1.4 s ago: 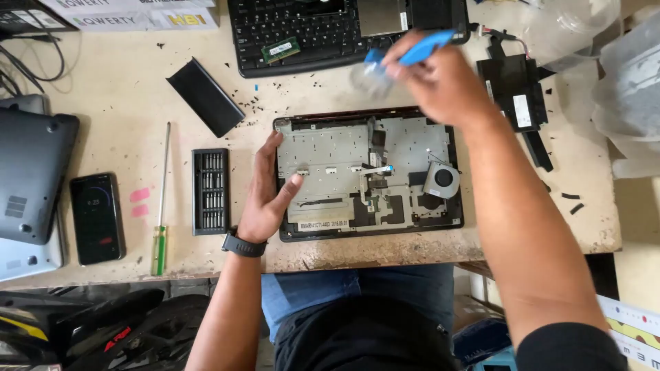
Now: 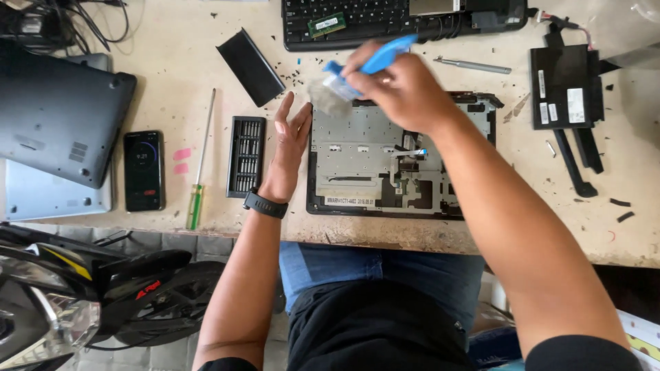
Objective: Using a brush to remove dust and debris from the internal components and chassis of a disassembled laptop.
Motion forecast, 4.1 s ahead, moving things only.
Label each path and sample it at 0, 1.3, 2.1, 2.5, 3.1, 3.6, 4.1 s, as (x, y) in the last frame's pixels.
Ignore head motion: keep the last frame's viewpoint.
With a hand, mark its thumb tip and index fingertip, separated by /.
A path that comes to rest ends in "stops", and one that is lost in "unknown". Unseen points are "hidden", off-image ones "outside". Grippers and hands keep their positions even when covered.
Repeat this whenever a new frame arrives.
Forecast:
blue-handled paintbrush: (356, 72) (528, 209) (541, 182) stops
open laptop chassis: (400, 157) (408, 159) (403, 159) (406, 157) (409, 151) (400, 165) (383, 157)
laptop cooling fan: (475, 170) (475, 170) (476, 170) (481, 167) (583, 107) stops
left hand: (279, 127)/(291, 95) (379, 110)/(378, 92) (375, 100)/(375, 94) (376, 95)/(377, 85) (378, 90)/(389, 82) (359, 117)/(378, 100) (327, 117)/(350, 92)
right hand: (354, 80)/(348, 82) (522, 225)/(515, 216) (468, 200)/(474, 172) (471, 185)/(480, 166) (564, 110)/(595, 102) (550, 229)/(555, 211) (444, 255)/(442, 224)

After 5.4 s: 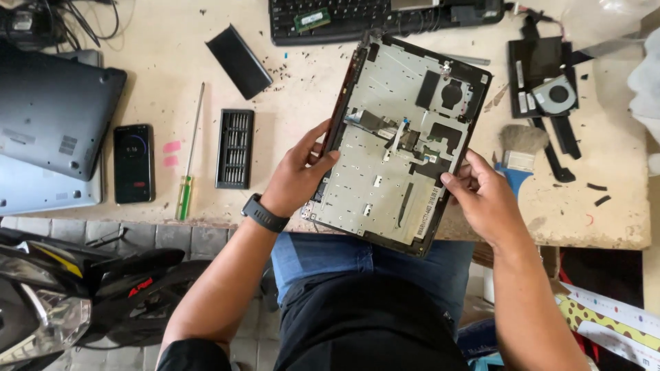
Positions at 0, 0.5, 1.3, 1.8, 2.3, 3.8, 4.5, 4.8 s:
open laptop chassis: (398, 144) (404, 158) (402, 145) (404, 141) (404, 143) (397, 156) (385, 157) (388, 158)
left hand: (337, 153)/(330, 122) (351, 173)/(339, 145) (321, 150)/(331, 133) (328, 210)/(312, 205) (324, 201)/(314, 208) (352, 192)/(344, 168) (374, 235)/(371, 202) (378, 243)/(370, 233)
right hand: (451, 178)/(461, 150) (455, 182)/(467, 153) (443, 174)/(467, 144) (443, 177)/(462, 145) (444, 175)/(463, 144) (492, 181)/(490, 154) (468, 149)/(495, 105) (466, 137)/(485, 94)

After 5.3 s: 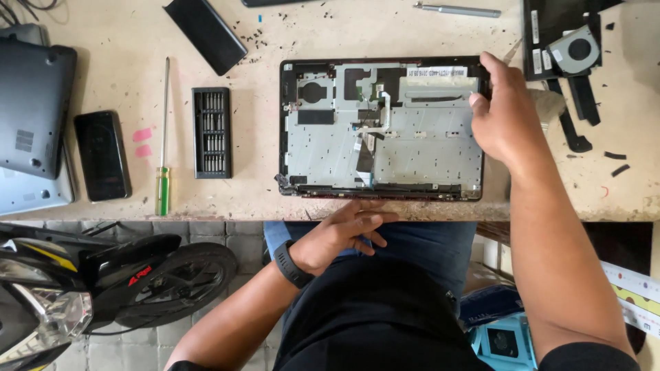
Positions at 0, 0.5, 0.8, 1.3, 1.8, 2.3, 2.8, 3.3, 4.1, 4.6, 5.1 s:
blue-handled paintbrush: (549, 111) (549, 111) (549, 111) (549, 111) (549, 111) (549, 111) (549, 111) (549, 111) (549, 111) (516, 140) (464, 91)
left hand: (378, 217)/(387, 203) (343, 175)/(351, 177) (353, 154)/(357, 134) (345, 158)/(367, 134) (360, 132)/(365, 118) (371, 154)/(382, 134) (386, 169)/(389, 153) (384, 153)/(383, 149) (378, 165)/(397, 132) (383, 168)/(397, 135) (389, 166)/(396, 135)
right hand: (473, 96)/(487, 54) (464, 103)/(471, 70) (392, 149)/(389, 129) (387, 119)/(388, 115) (425, 112)/(425, 107) (399, 134)/(403, 111) (389, 130)/(393, 98) (394, 143)/(393, 134) (485, 146)/(476, 137) (522, 200)/(510, 164) (468, 87)/(473, 59)

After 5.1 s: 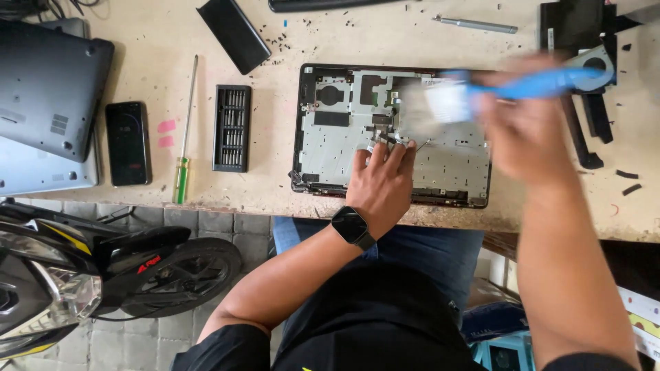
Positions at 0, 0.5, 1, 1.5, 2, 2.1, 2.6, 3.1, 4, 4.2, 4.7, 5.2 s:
blue-handled paintbrush: (480, 95) (386, 95) (424, 31) (396, 74) (404, 62) (387, 97) (429, 30) (449, 40) (500, 52) (485, 68) (448, 96) (390, 85)
right hand: (483, 98)/(489, 72) (380, 102)/(383, 96) (412, 38)/(418, 39) (391, 79)/(398, 71) (406, 66)/(412, 63) (388, 107)/(392, 99) (429, 42)/(435, 37) (462, 50)/(457, 48) (486, 64)/(496, 58) (481, 76)/(486, 71) (443, 101)/(450, 96) (397, 81)/(397, 82)

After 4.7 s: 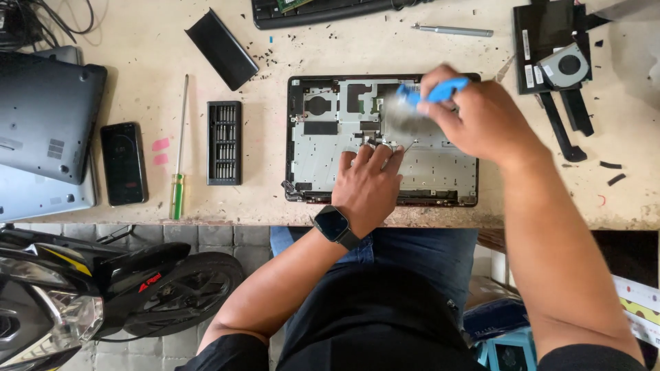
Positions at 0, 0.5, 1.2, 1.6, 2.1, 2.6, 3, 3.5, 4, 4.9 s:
blue-handled paintbrush: (418, 99) (365, 92) (328, 123) (328, 102) (334, 53) (298, 29) (372, 12) (502, 51) (474, 43) (424, 38)
left hand: (400, 179)/(400, 149) (398, 178)/(399, 152) (397, 175)/(398, 157) (393, 173)/(394, 150) (388, 172)/(396, 146) (389, 172)/(396, 148) (391, 172)/(397, 147) (395, 177)/(398, 147) stops
right hand: (424, 103)/(430, 98) (377, 87)/(378, 88) (335, 133)/(324, 120) (331, 110)/(332, 101) (338, 60)/(342, 51) (301, 35)/(304, 26) (376, 21)/(379, 13) (501, 51)/(512, 64) (464, 51)/(474, 40) (433, 45)/(430, 31)

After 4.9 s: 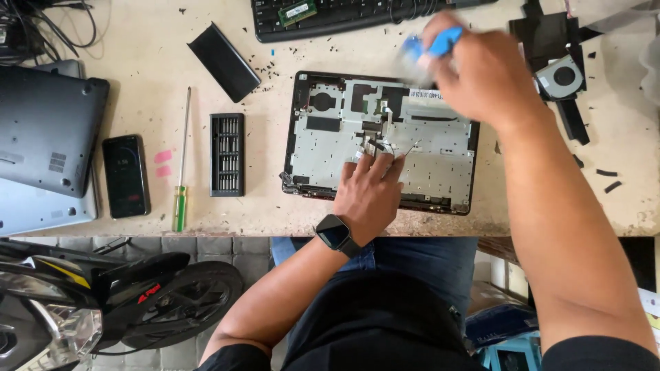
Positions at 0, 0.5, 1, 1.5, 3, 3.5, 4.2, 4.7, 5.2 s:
blue-handled paintbrush: (425, 52) (506, 63) (485, 88) (381, 85) (373, 105) (394, 95) (355, 114) (336, 91) (290, 143)
left hand: (400, 186)/(401, 157) (399, 185)/(401, 157) (400, 186)/(401, 156) (400, 187)/(400, 157) (402, 188)/(400, 162) (414, 188)/(400, 164) (418, 195)/(401, 171) (414, 194)/(400, 159) (410, 191)/(396, 172)
right hand: (434, 58)/(431, 46) (508, 70)/(518, 61) (507, 95)/(497, 86) (386, 92)/(387, 90) (380, 114)/(376, 106) (388, 101)/(396, 97) (353, 116)/(355, 110) (335, 94)/(344, 92) (301, 150)/(296, 146)

